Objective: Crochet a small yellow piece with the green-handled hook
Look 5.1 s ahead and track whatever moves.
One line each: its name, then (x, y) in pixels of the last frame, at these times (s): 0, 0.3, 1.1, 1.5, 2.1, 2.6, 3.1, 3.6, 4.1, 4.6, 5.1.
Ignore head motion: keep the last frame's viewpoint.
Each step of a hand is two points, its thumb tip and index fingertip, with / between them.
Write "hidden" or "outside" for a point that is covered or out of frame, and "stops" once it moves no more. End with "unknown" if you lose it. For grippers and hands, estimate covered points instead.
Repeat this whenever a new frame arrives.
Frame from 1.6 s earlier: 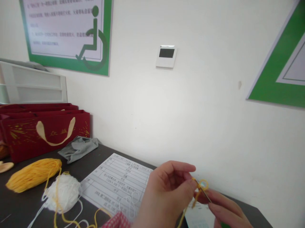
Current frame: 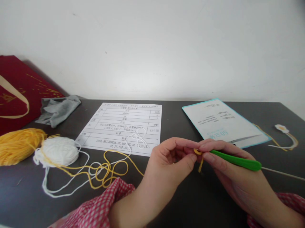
green-handled crochet hook: (234, 160) (237, 163) (244, 166) (243, 165) (244, 175) (245, 172) (244, 170) (243, 172) (244, 173) (248, 170) (247, 171)
small yellow crochet piece: (199, 155) (201, 157) (206, 161) (207, 162) (201, 158) (201, 159) (201, 157) (200, 158) (199, 155) stops
left hand: (202, 156)/(202, 150) (197, 158)/(204, 154) (195, 157)/(204, 160) (192, 161)/(206, 164) (201, 149)/(203, 159) (204, 154)/(201, 159) (206, 155)/(203, 161) (198, 157)/(198, 160) (200, 155)/(197, 158) (202, 155)/(200, 159) (201, 153)/(199, 162)
right hand: (204, 155)/(204, 150) (203, 156)/(203, 151) (208, 161)/(211, 157) (208, 160)/(210, 156) (206, 162)/(208, 162) (208, 160)/(204, 158) (208, 160)/(206, 157) (207, 162)/(208, 161) (208, 162)/(209, 159) (213, 158)/(207, 157) (212, 161)/(207, 160)

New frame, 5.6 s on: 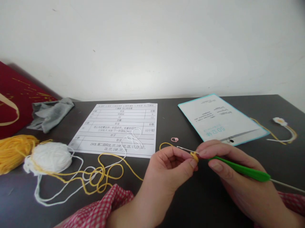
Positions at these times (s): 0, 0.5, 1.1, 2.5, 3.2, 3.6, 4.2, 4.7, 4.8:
green-handled crochet hook: (241, 169) (251, 158) (239, 153) (206, 133) (208, 141) (204, 137) (200, 135) stops
small yellow crochet piece: (195, 157) (203, 165) (219, 190) (204, 165) stops
left hand: (206, 158)/(197, 163) (196, 159)/(202, 158) (230, 192)/(217, 183) (225, 171)/(202, 165) (211, 168)/(197, 166) (214, 168)/(197, 165) (220, 168)/(197, 164) (220, 168)/(197, 164) (218, 168)/(196, 164)
right hand: (207, 162)/(203, 158) (231, 141)/(212, 166) (216, 147)/(216, 176) (208, 163)/(204, 170) (209, 168)/(206, 173) (208, 169)/(204, 173) (210, 170)/(205, 173) (207, 169)/(204, 172) (206, 167)/(204, 170)

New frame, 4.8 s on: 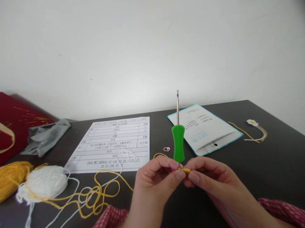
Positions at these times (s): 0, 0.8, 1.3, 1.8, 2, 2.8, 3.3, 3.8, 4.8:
green-handled crochet hook: (179, 143) (178, 144) (177, 144) (177, 143) (178, 144) (178, 144) (187, 149) (191, 147) (193, 144)
left hand: (192, 170)/(178, 169) (196, 170)/(180, 170) (194, 170)/(180, 169) (194, 169)/(179, 169) (195, 170)/(180, 170) (193, 169)/(180, 169) (186, 172)/(182, 173) (186, 171)/(181, 174) (189, 172)/(184, 175)
right hand: (186, 171)/(186, 174) (186, 174)/(188, 177) (188, 174)/(190, 177) (186, 174)/(191, 175) (185, 176)/(192, 177) (190, 175)/(187, 166) (190, 177)/(194, 178) (195, 179)/(197, 179) (194, 178)/(193, 178)

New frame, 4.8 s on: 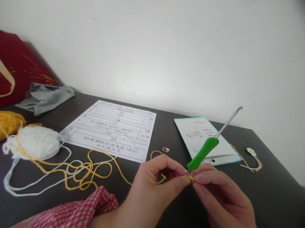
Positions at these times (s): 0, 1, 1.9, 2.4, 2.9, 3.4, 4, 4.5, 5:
green-handled crochet hook: (203, 153) (202, 152) (208, 155) (225, 180) (212, 180) (203, 158) (200, 153) (223, 173) (226, 200)
small yellow crochet piece: (190, 179) (189, 178) (189, 179) (192, 182) (192, 181) (192, 179) (191, 178) (191, 179) (184, 174)
left hand: (192, 178)/(186, 179) (192, 179)/(187, 178) (194, 180)/(189, 177) (197, 183)/(194, 181) (199, 183)/(194, 182) (200, 181)/(190, 174) (197, 179)/(190, 172) (194, 176)/(191, 174) (190, 177)/(185, 155)
right hand: (195, 185)/(197, 184) (194, 183)/(196, 182) (196, 182)/(196, 181) (197, 185)/(194, 185) (197, 184)/(190, 181) (195, 180)/(189, 178) (194, 185)/(193, 181) (203, 186)/(202, 163) (202, 188)/(192, 182)

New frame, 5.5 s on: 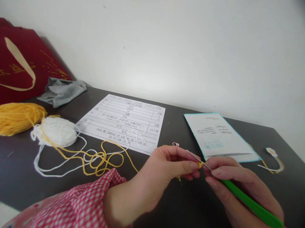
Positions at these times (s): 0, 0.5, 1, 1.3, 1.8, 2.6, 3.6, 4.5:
green-handled crochet hook: (245, 199) (245, 190) (250, 184) (253, 184) (243, 182) (266, 185) (300, 195) (266, 202)
small yellow crochet piece: (201, 165) (203, 171) (215, 174) (217, 173) (210, 175) (227, 173) (246, 176) (218, 179)
left hand: (214, 166)/(203, 162) (213, 177)/(202, 155) (202, 157)/(196, 141) (208, 172)/(198, 145) (190, 151)/(192, 137) (200, 204)/(207, 181) (187, 183)/(203, 197) (205, 168)/(201, 136)
right hand: (207, 178)/(212, 180) (208, 172)/(215, 172) (218, 171)/(228, 175) (220, 170)/(230, 175) (210, 172)/(220, 176) (228, 170)/(240, 175) (245, 170)/(259, 178) (218, 178)/(232, 184)

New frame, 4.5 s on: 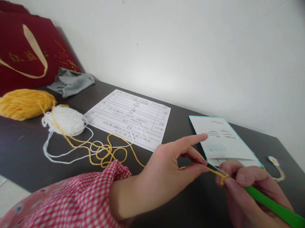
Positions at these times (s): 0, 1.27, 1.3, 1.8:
green-handled crochet hook: (269, 204) (257, 206) (257, 206) (272, 210)
small yellow crochet piece: (223, 179) (212, 176) (211, 176) (221, 176)
left hand: (211, 167)/(208, 137) (221, 190)/(201, 132) (219, 187)/(201, 132) (198, 145)/(212, 126)
right hand: (222, 178)/(236, 185) (216, 180)/(227, 184) (215, 179)/(227, 184) (222, 177)/(234, 183)

